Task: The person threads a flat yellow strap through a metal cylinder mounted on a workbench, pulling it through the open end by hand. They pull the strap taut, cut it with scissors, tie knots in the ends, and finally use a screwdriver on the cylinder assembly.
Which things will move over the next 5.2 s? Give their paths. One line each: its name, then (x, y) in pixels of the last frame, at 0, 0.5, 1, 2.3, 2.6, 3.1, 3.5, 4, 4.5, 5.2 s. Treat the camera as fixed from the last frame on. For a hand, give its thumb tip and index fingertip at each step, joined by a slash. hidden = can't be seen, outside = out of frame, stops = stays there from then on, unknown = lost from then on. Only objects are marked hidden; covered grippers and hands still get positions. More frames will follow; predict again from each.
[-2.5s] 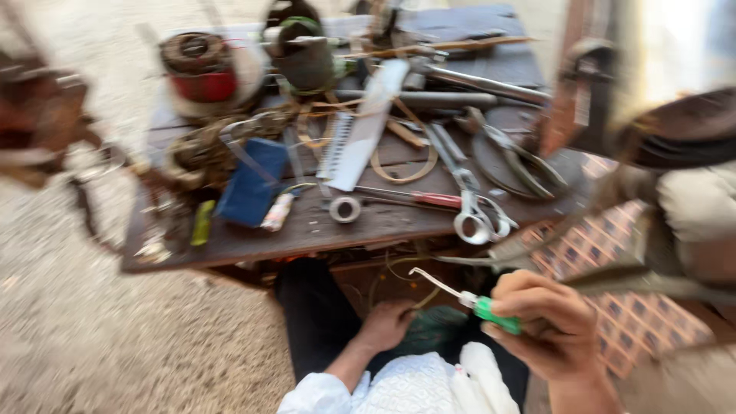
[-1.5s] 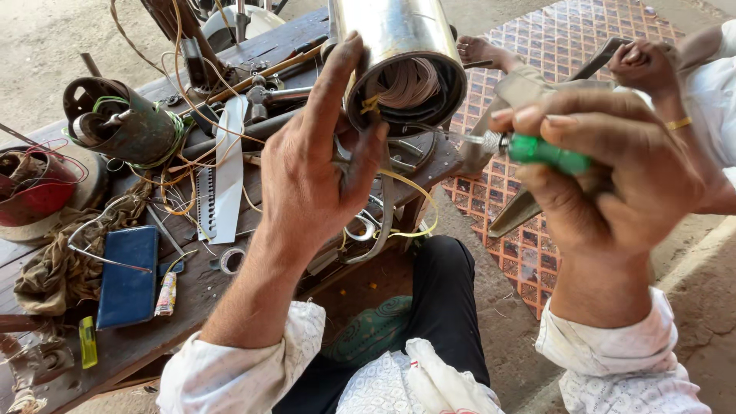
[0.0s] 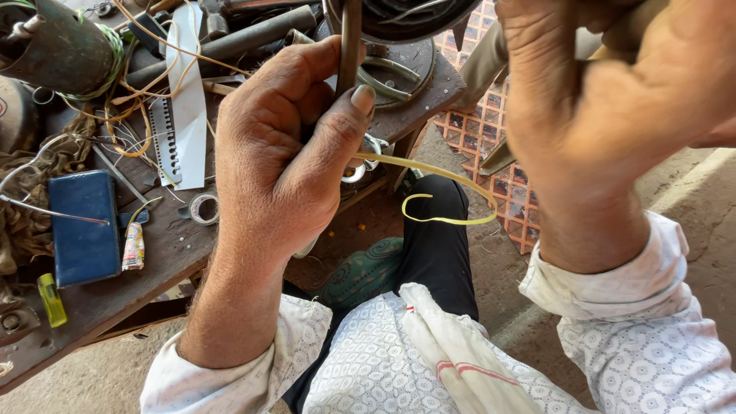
green-handled hooked screwdriver: hidden (478, 81) (387, 139) (402, 120) stops
flat yellow strap: (469, 186) (427, 198) (428, 215) (366, 195) (397, 189) (448, 231) (328, 254) (322, 248) (430, 206) (436, 269)
left hand: (359, 98)/(361, 52) (366, 101)/(367, 56) (355, 114)/(355, 58) (273, 197)/(289, 188) (286, 165)/(288, 140) (359, 220)/(353, 197) (279, 199)/(294, 188) (227, 188)/(214, 160) (418, 261)/(425, 230) (396, 290)/(385, 281)
right hand: (522, 16)/outside (427, 88)/(517, 53) (377, 140)/(392, 126) (457, 204)/(411, 209) (512, 194)/(477, 199) (582, 259)/(537, 243) (392, 217)/(383, 196) (450, 174)/(440, 177) (537, 234)/(532, 224) (493, 255)/(475, 246)

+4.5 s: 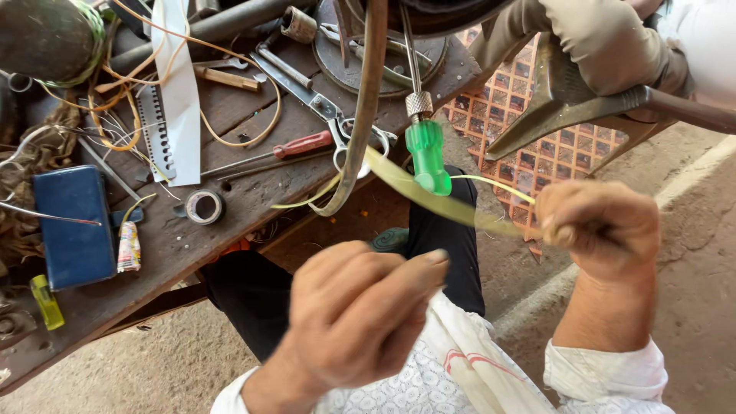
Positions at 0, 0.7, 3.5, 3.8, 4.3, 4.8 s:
flat yellow strap: (443, 207) (446, 270) (414, 241) (468, 246) (494, 84) (462, 3)
left hand: (436, 279)/(446, 251) (405, 295)/(393, 285) outside outside/(403, 381) (412, 204)/(393, 162) (418, 175)/(438, 127)
right hand: (559, 241)/(553, 229) (504, 253)/(486, 244) (512, 277)/(519, 273) (516, 255)/(523, 251) (552, 142)/(573, 143) (508, 33)/(537, 67)

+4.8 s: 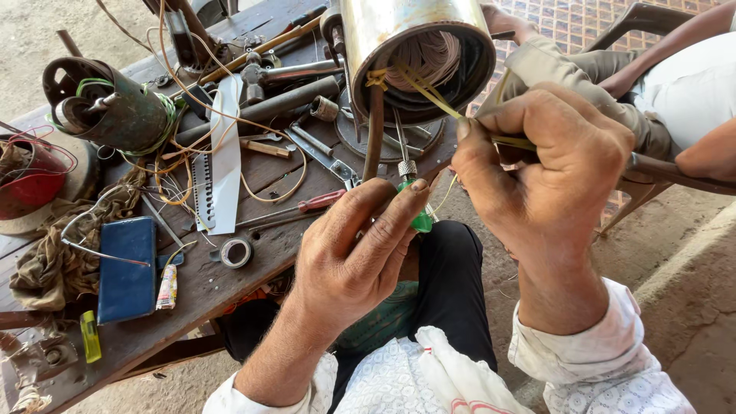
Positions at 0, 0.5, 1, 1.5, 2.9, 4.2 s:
green-handled hooked screwdriver: (411, 182) (426, 219) (361, 153) (342, 315) (251, 201) (251, 201)
flat yellow strap: (437, 101) (417, 85) (421, 92) (422, 106) (457, 106) (436, 135)
left hand: (414, 220)/(423, 182) (416, 211)/(440, 173) (414, 175)/(398, 131) (344, 286)/(377, 282) (337, 211)/(334, 200) (404, 172)/(389, 155)
right hand: (471, 119)/(494, 141) (441, 98)/(458, 110) (441, 107)/(449, 97) (448, 141)/(454, 136) (447, 195)/(455, 184) (500, 103)/(477, 113)

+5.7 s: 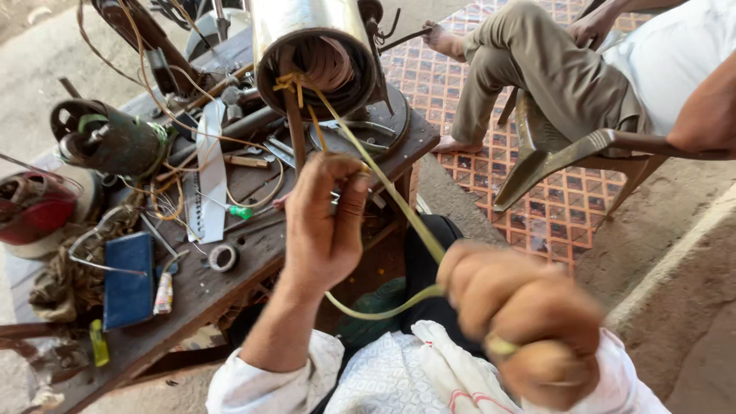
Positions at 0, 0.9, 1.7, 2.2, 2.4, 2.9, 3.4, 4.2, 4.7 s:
flat yellow strap: (391, 190) (369, 103) (338, 157) (364, 90) (341, 147) (343, 168) (350, 170) (348, 113) (353, 117)
left hand: (367, 176)/(366, 169) (372, 184)/(368, 188) (372, 208)/(367, 209) (386, 214)/(379, 210) (387, 223)/(379, 219) (387, 238)/(373, 236) (375, 220)/(372, 232) (348, 124)/(340, 150) (351, 143)/(336, 173)
right hand: (540, 373)/(504, 353) (399, 163)/(413, 136) (364, 156)/(353, 172) (396, 115)/(391, 118) (354, 122)/(357, 96) (358, 108)/(371, 93) (373, 99)/(376, 87) (372, 152)/(364, 142) (376, 155)/(370, 142)

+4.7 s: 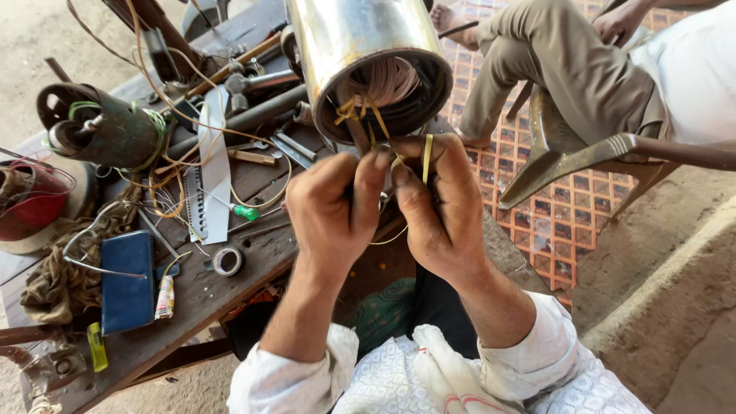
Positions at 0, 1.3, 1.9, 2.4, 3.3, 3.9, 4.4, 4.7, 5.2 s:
flat yellow strap: (383, 127) (399, 123) (421, 173) (382, 149) (399, 160) (406, 181) (412, 197) (399, 164) (368, 173)
left hand: (378, 155)/(360, 186) (396, 219)/(406, 247) (354, 241)/(355, 242) (367, 246)/(369, 243) (388, 256)/(377, 254) (362, 293)/(351, 287) (365, 254)/(359, 253) (386, 240)/(381, 230) (421, 299)/(413, 284)
right hand: (407, 170)/(401, 156) (387, 115)/(414, 136) (378, 185)/(404, 139) (380, 202)/(405, 172) (412, 197)/(413, 173) (444, 62)/(445, 55) (392, 181)/(387, 174) (404, 203)/(399, 188) (382, 214)/(369, 179)

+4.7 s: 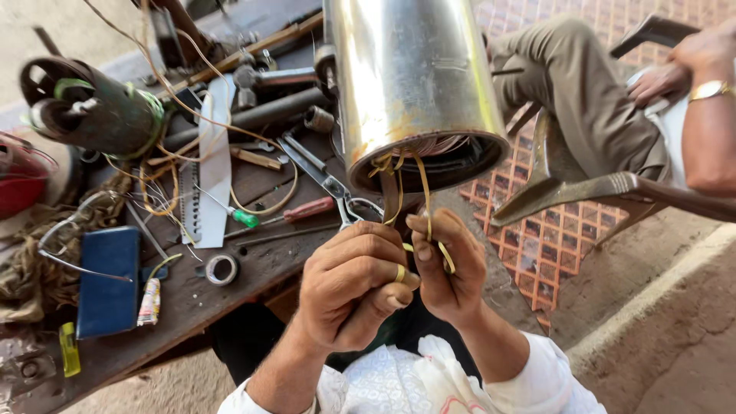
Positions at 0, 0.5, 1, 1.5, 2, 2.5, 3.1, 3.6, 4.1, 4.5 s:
flat yellow strap: (427, 205) (399, 217) (418, 212) (422, 209) (421, 215) (439, 209) (425, 212) (406, 184) (425, 233) (389, 232)
left hand: (414, 296)/(406, 279) (446, 364)/(438, 344) (406, 288)/(405, 260) (413, 243)/(428, 196) (411, 246)/(443, 221) (423, 266)/(441, 212) (423, 265)/(443, 237) (260, 154)/(274, 153) (434, 315)/(438, 304) (437, 308)/(441, 297)
right hand: (422, 239)/(418, 223) (402, 253)/(396, 220) (443, 239)/(415, 253) (437, 233)/(423, 267) (441, 232)/(422, 255) (466, 243)/(446, 271) (456, 244)/(434, 262) (436, 256)/(425, 231) (397, 298)/(388, 277) (441, 273)/(425, 249)

